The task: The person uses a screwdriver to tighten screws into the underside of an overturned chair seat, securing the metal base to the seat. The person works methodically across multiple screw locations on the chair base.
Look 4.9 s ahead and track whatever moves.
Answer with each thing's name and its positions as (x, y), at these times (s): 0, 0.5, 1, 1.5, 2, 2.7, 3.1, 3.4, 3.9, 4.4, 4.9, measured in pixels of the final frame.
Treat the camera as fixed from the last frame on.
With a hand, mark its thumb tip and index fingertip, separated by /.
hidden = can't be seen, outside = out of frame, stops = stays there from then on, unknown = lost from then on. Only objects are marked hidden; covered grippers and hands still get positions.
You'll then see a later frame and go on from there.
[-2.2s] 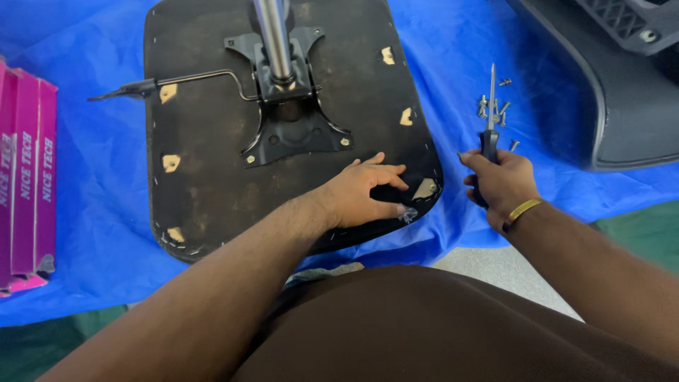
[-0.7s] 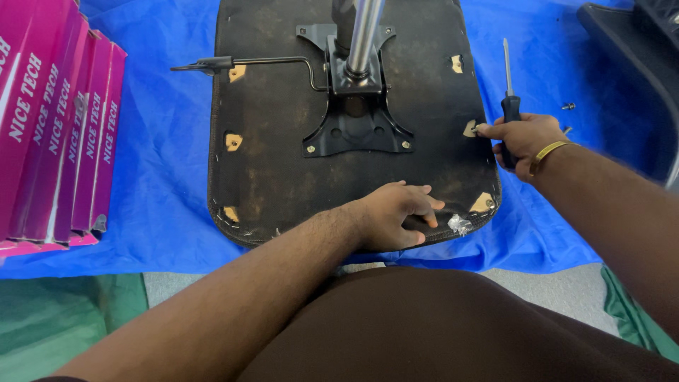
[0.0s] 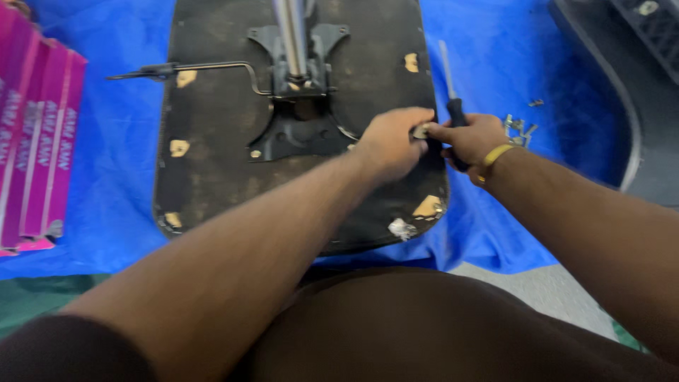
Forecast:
black-handled screwdriver: (455, 107) (465, 123) (506, 125) (495, 116) (490, 102) (483, 80) (490, 82) stops
left hand: (426, 143)/(435, 121) (417, 128)/(426, 126) (423, 132)/(423, 133) (424, 130)/(423, 133) (419, 137)/(427, 133) (429, 134)/(427, 134) stops
right hand: (428, 129)/(440, 132) (454, 156)/(455, 145) (531, 139)/(537, 113) (522, 128)/(527, 105) (519, 101)/(523, 53) (511, 57)/(527, 35) (531, 58)/(518, 22) (519, 57)/(515, 20) (532, 59)/(514, 26) (535, 51)/(524, 26) (529, 52)/(531, 19)

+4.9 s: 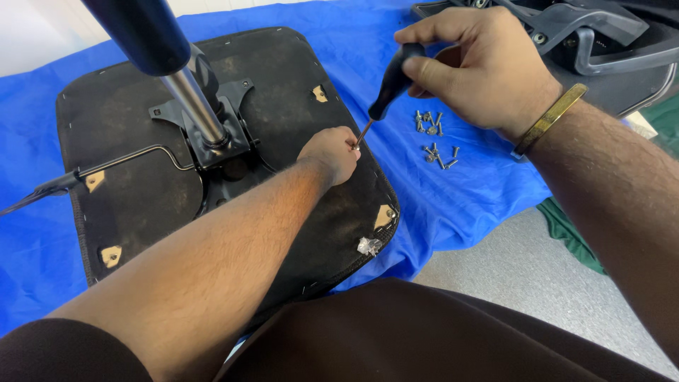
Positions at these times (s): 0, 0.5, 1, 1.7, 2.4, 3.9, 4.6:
right hand: (408, 69)/(401, 40) (413, 73)/(402, 41) (412, 75)/(400, 48) (404, 67)/(388, 39) (398, 60)/(393, 48) (401, 88)/(398, 50) (401, 70)/(392, 37)

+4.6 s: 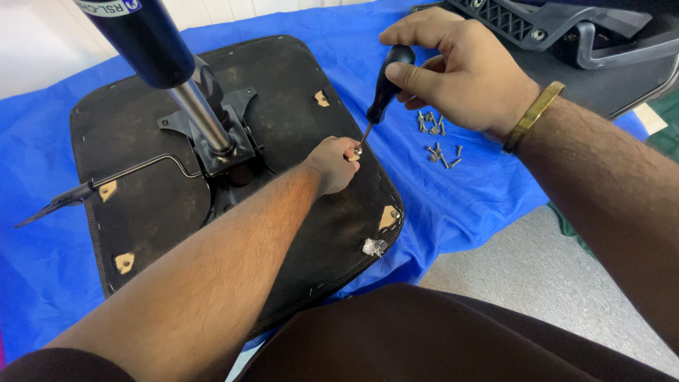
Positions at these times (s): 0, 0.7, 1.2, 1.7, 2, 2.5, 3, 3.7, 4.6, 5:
right hand: (394, 75)/(383, 43) (392, 69)/(387, 43) (395, 76)/(389, 50) (407, 72)/(403, 47) (386, 83)/(383, 51) (390, 81)/(385, 62) (398, 83)/(389, 56) (392, 90)/(393, 51) (398, 81)/(391, 50) (399, 74)/(391, 54)

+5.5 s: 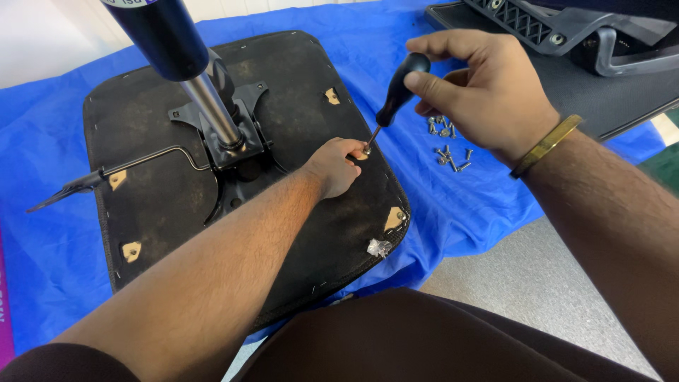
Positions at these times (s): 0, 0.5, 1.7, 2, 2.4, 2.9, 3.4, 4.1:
right hand: (414, 83)/(411, 51) (414, 75)/(416, 42) (426, 83)/(414, 47) (419, 79)/(414, 49) (420, 86)/(422, 47) (426, 84)/(429, 55) (421, 89)/(417, 60) (437, 90)/(422, 53)

